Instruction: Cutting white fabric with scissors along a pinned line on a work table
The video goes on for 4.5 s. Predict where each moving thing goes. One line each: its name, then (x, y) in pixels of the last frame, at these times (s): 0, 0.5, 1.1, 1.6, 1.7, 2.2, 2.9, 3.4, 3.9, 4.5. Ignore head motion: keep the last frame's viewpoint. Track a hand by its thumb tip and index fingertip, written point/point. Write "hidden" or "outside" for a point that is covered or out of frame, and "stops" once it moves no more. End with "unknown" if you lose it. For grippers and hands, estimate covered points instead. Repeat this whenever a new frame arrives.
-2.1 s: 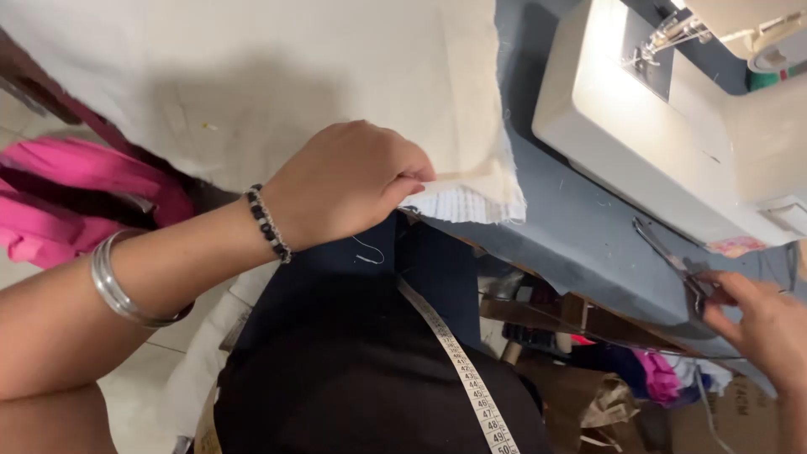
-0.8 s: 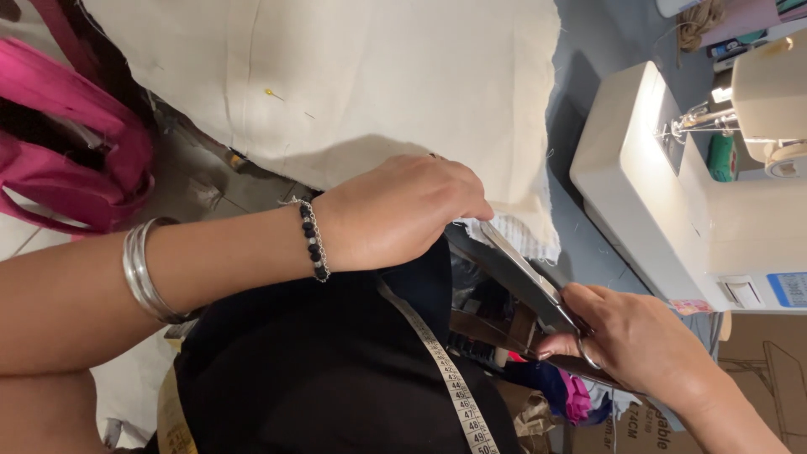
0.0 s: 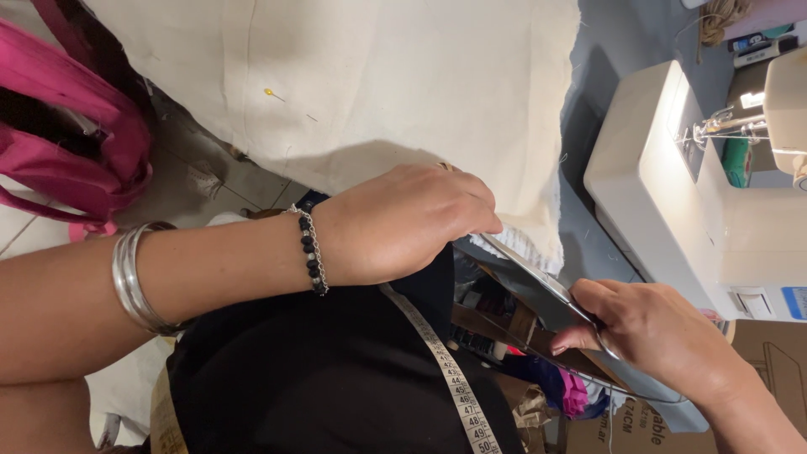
silver metal scissors: (552, 285) (556, 282) (556, 284) (556, 281) (556, 283) (483, 257) (550, 304) (544, 289) stops
pinned white fabric panel: (356, 101) (355, 102) (357, 102) (359, 102) (359, 101) (357, 88) (364, 93) (355, 84) stops
left hand: (459, 222)/(495, 235) (461, 223)/(495, 234) (456, 225)/(477, 250) (465, 232)/(468, 252) (463, 230)/(472, 251) (480, 212)/(495, 224) (461, 221)/(498, 218) (478, 226)/(511, 223) stops
right hand: (553, 347)/(613, 322) (555, 342)/(615, 316) (555, 346)/(617, 314) (554, 340)/(617, 314) (557, 342)/(616, 316) (456, 241)/(496, 225) (524, 385)/(538, 319) (535, 352)/(594, 327) (539, 345)/(604, 320) (541, 350)/(595, 326)

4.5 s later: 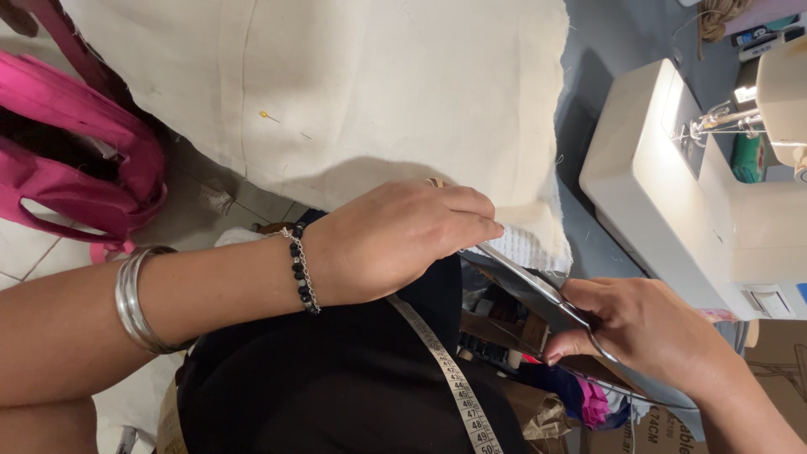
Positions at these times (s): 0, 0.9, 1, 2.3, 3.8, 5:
silver metal scissors: (547, 290) (461, 225) (464, 215) (536, 310) (476, 214) (530, 295)
left hand: (465, 238)/(499, 232) (438, 278)/(442, 268) (453, 257)/(446, 257) (438, 221)/(440, 227) (440, 243)/(443, 234) (436, 227)/(433, 242)
right hand: (542, 356)/(596, 331) (484, 249)/(480, 220) (484, 240)/(489, 227) (526, 386)/(587, 340) (485, 248)/(485, 217) (527, 375)/(574, 334)

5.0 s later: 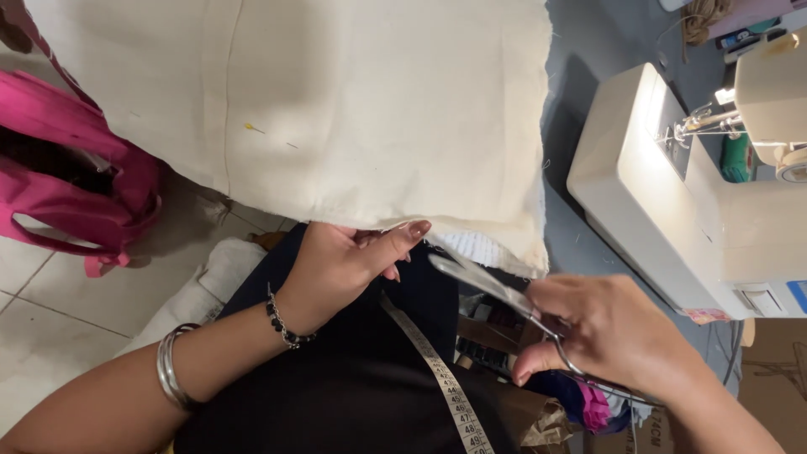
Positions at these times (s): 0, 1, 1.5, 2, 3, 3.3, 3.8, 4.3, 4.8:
silver metal scissors: (520, 300) (534, 294) (498, 113) (483, 113) (483, 113) (483, 113) (483, 113) (484, 114) (593, 185)
pinned white fabric panel: (315, 113) (315, 109) (313, 107) (308, 103) (359, 9) (352, 24) (326, 86) (321, 94) (313, 83)
left hand: (423, 235)/(421, 250) (420, 236)/(358, 277) (409, 244)/(416, 245) (381, 234)/(362, 229) (410, 93)/(408, 46) (437, 255)/(400, 248) (423, 252)/(437, 221) (416, 233)/(422, 227) (416, 232)/(423, 226)
right hand: (518, 381)/(564, 338) (534, 360)/(579, 337) (521, 162)/(526, 124) (465, 231)/(459, 215) (506, 203)/(482, 186) (485, 235)/(467, 228) (462, 228)/(456, 222) (527, 169)/(527, 134) (582, 220)/(609, 195)

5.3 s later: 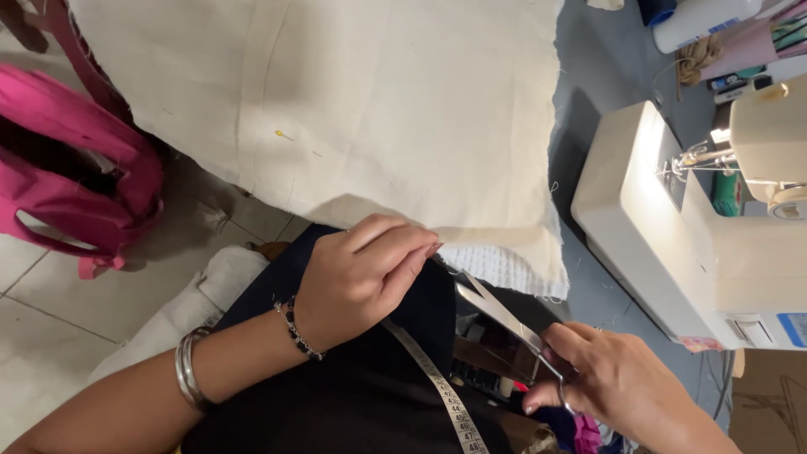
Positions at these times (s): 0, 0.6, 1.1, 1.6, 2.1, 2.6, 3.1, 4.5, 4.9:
silver metal scissors: (525, 333) (515, 310) (518, 311) (519, 308) (519, 309) (516, 308) (516, 306) (515, 318) (430, 242)
pinned white fabric panel: (338, 120) (335, 108) (337, 110) (339, 109) (340, 109) (338, 109) (336, 108) (335, 106) (339, 96)
left hand: (428, 244)/(432, 239) (430, 246)/(430, 241) (431, 245)/(430, 239) (431, 244)/(432, 240) (432, 244)/(432, 240) (425, 244)/(431, 236) (424, 246)/(432, 235) (409, 243)/(427, 228) (406, 247)/(409, 238)
right hand: (524, 404)/(569, 368) (512, 368)/(551, 343) (521, 379)/(559, 346) (516, 364)/(542, 351) (515, 368)/(552, 344) (516, 366)/(550, 346) (509, 368)/(535, 351) (514, 382)/(558, 360) (446, 262)/(438, 225)

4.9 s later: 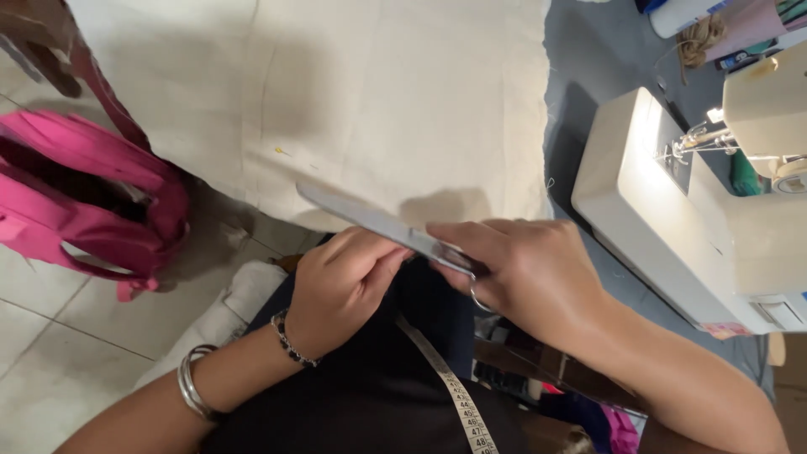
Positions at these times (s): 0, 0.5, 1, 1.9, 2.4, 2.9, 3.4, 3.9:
silver metal scissors: (426, 245) (432, 219) (447, 217) (514, 333) (518, 313) (524, 318) (514, 310) (525, 321)
pinned white fabric panel: (330, 116) (327, 123) (342, 135) (348, 146) stops
left hand: (403, 250)/(406, 242) (415, 254)/(418, 267) (419, 282)/(422, 269) (415, 265)/(419, 257) stops
right hand: (441, 262)/(432, 228) (438, 245)/(458, 256) (453, 241)/(484, 255) (525, 410)/(547, 359) (517, 379)/(566, 341) (525, 388)/(572, 348) (517, 370)/(561, 341) (534, 392)/(576, 349)

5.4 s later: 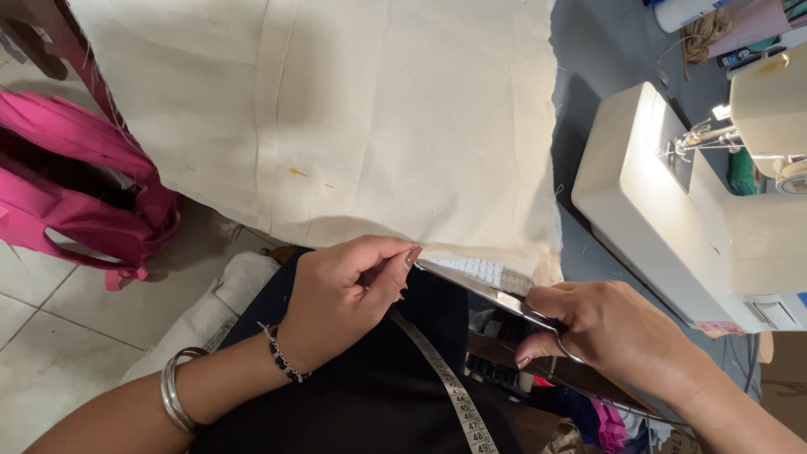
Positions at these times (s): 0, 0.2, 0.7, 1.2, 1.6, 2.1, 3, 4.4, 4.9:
silver metal scissors: (509, 301) (526, 311) (441, 223) (457, 212) (456, 211) (463, 216) (516, 268) (498, 317) (489, 308)
pinned white fabric panel: (343, 129) (343, 129) (337, 121) (339, 129) (339, 127) (343, 122) (344, 127) (326, 129) (322, 128)
left hand: (410, 257)/(416, 256) (408, 257)/(414, 250) (419, 301)/(396, 306) (410, 269)/(409, 259) (386, 265)/(380, 246) (359, 263)/(314, 188) (401, 254)/(404, 244) (393, 261)/(398, 250) (393, 259)/(396, 249)
right hand: (517, 360)/(561, 330) (539, 386)/(553, 346) (438, 256)/(462, 267) (437, 245)/(445, 242) (440, 242)/(445, 239) (445, 249)/(450, 244) (483, 352)/(525, 305) (494, 393)/(545, 345) (484, 367)/(546, 337)

